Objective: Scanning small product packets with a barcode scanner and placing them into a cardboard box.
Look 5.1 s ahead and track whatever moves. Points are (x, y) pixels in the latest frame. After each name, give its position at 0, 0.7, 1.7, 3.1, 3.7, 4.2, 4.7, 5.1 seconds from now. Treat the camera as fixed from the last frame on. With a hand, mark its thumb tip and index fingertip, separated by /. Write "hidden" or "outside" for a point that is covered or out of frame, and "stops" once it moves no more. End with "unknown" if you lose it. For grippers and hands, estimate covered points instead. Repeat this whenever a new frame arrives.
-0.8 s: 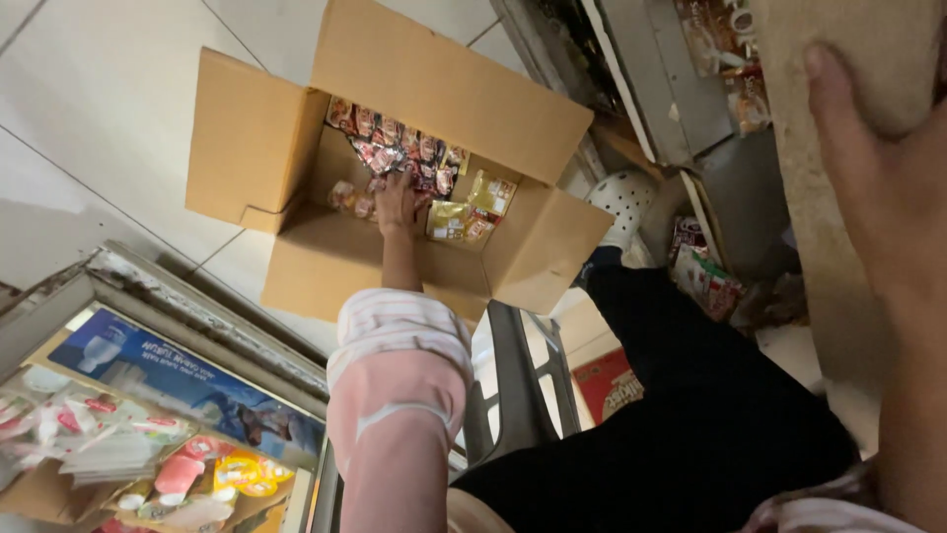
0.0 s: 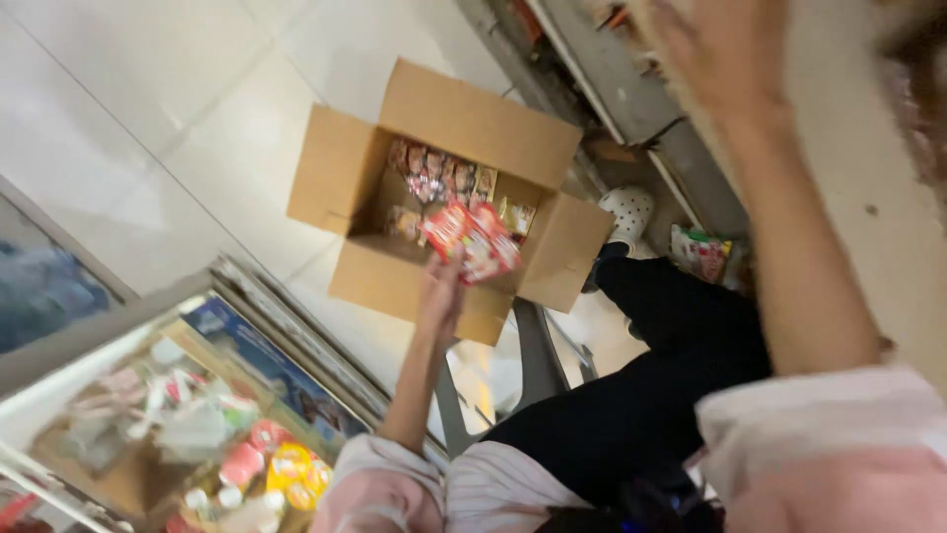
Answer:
red seasoning packet: (476, 244) (867, 452) hidden outside outside outside outside outside
bunch of red seasoning packets: (462, 237) (856, 432) hidden outside outside outside outside outside
left hand: (456, 254)/(461, 237) (861, 473)/(859, 413) outside outside outside outside outside outside

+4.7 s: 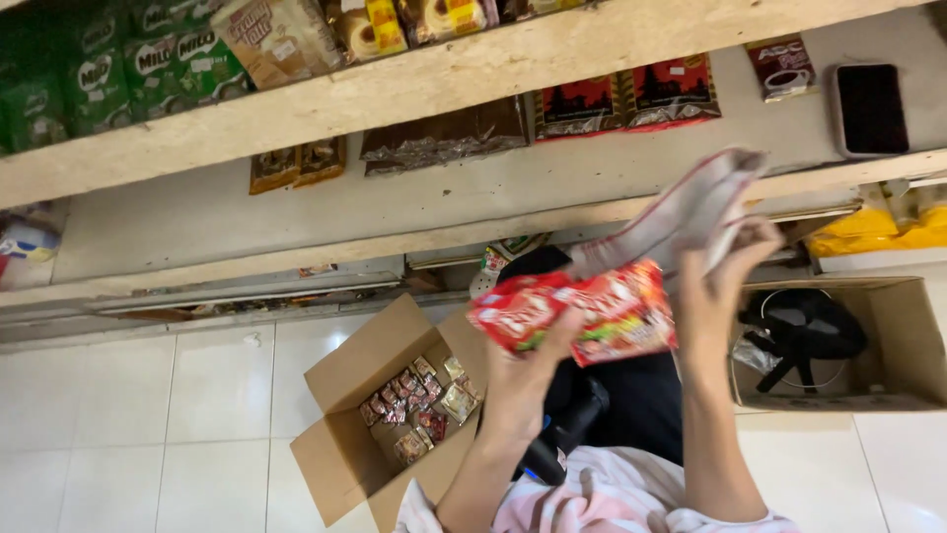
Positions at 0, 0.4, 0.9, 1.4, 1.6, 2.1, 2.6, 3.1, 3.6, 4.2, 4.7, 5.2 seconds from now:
red and white checked cloth: (684, 219) (540, 247) (540, 247) (540, 247) (540, 247) (540, 247) (540, 247) (698, 258) (562, 255) (546, 256) (689, 265) (616, 287)
red seasoning packet: (621, 312) (608, 315) (692, 158) outside outside outside hidden hidden hidden hidden hidden hidden
bunch of red seasoning packets: (518, 311) (520, 311) (497, 306) (479, 303) (477, 306) (473, 305) (491, 299) (491, 278) hidden hidden (549, 305) (562, 316)
left hand: (569, 314)/(546, 276) (567, 312)/(557, 290) (526, 298)/(502, 282) (503, 297)/(494, 286) (498, 298)/(490, 287) (488, 297)/(486, 285) (499, 292)/(485, 273) (490, 275)/(496, 238) (567, 332)/(574, 313) (566, 320)/(562, 298) (530, 302)/(535, 285) (583, 308)/(551, 302)
right hand: (685, 243)/(732, 223) (641, 277)/(597, 265) (713, 198)/(733, 177) outside outside outside (625, 228)/(639, 106) (683, 310)/(724, 275) (583, 317)/(587, 273) (603, 338)/(608, 280) (728, 271)/(670, 249) (598, 326)/(603, 309)

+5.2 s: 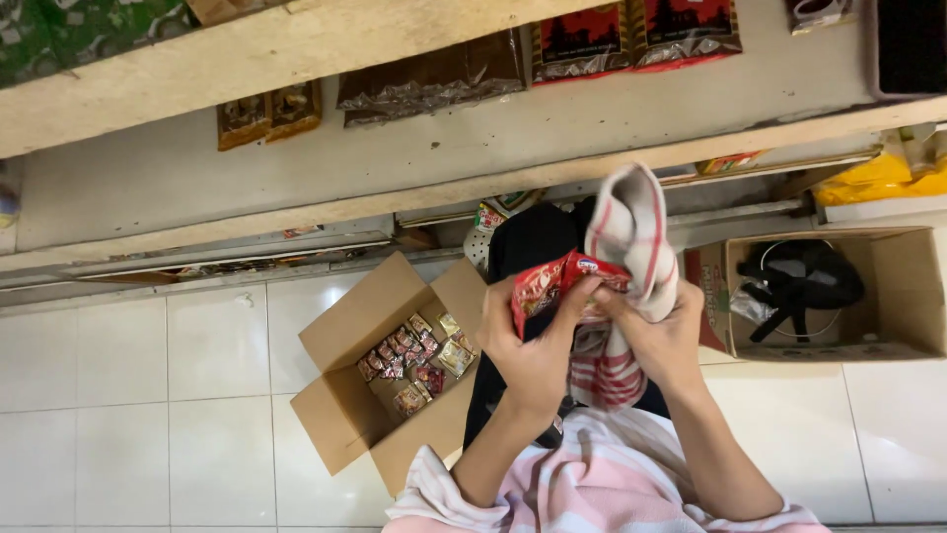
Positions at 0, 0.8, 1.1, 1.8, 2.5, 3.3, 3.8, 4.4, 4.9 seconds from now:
red and white checked cloth: (629, 274) (669, 294) (632, 286) (571, 286) (574, 319) (609, 321) (700, 277) (565, 280) (565, 280)
bunch of red seasoning packets: (562, 289) (531, 278) (590, 292) (596, 224) (530, 241) (535, 262) (492, 295) (565, 273) (558, 269)
left hand: (587, 285)/(550, 278) (554, 275)/(554, 266) (589, 290)/(607, 288) (574, 312)/(584, 276) (538, 278)/(555, 262) (522, 300)/(553, 287) (460, 297)/(502, 271) (538, 273)/(567, 266) (553, 281)/(506, 229)
right hand: (601, 296)/(607, 277) (667, 250)/(678, 223) (620, 283)/(635, 264) (592, 306)/(588, 251) (597, 324)/(601, 272) (641, 320)/(655, 272) (754, 238)/(701, 224) (741, 218)/(650, 226) (584, 310)/(582, 271)

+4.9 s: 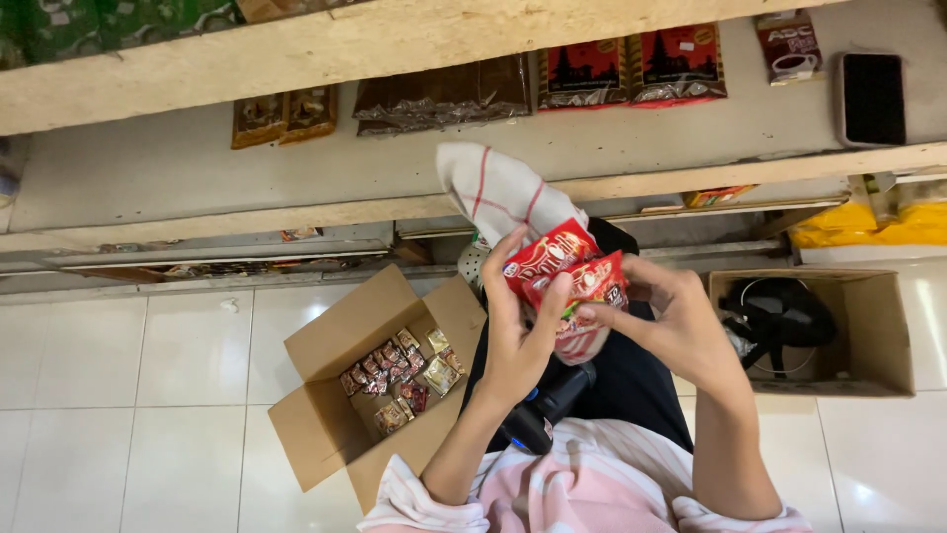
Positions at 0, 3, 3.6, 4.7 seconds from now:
red and white checked cloth: (511, 200) (457, 242) (530, 265) (699, 308)
open brown cardboard box: (382, 385) (382, 385) (382, 385) (410, 418)
left hand: (561, 283)/(519, 233) (472, 245)/(375, 223) (453, 334)/(450, 307) (447, 458)/(451, 467)

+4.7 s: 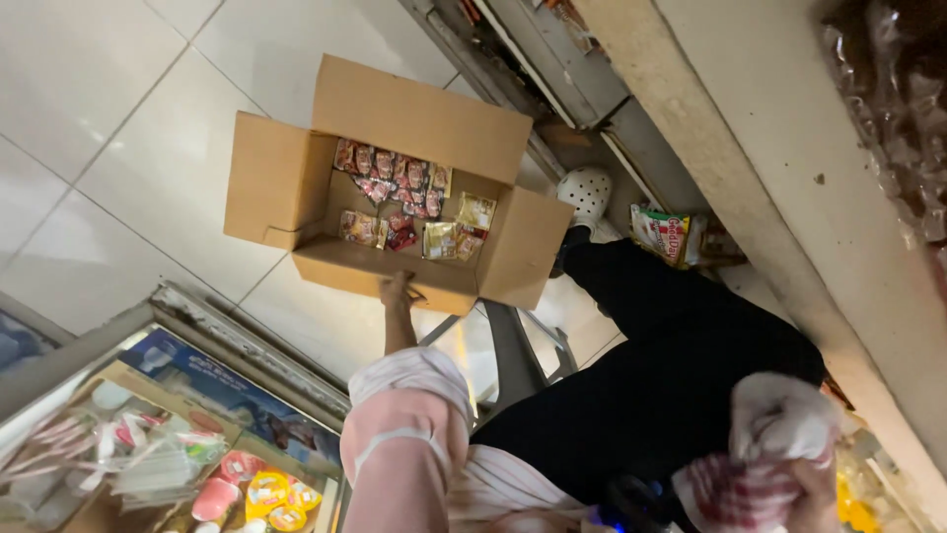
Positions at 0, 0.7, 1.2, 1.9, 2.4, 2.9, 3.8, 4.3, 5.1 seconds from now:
black barcode scanner: (629, 503) (629, 503) (667, 521) outside outside outside outside outside outside
red and white checked cloth: (762, 452) (718, 514) (682, 485) outside hidden hidden outside outside (926, 440)
open brown cardboard box: (402, 200) (316, 174) (481, 81) (838, 318) outside (938, 437) outside (929, 469) (907, 471)
left hand: (409, 270)/(401, 274) (334, 294)/(336, 286) (387, 282)/(398, 278) (717, 400)/(678, 381) outside outside/(777, 478) (934, 304)/outside outside (750, 245)/(800, 223)
right hand: (759, 448)/(783, 418) outside/(689, 448) (671, 501)/(662, 421) outside unknown

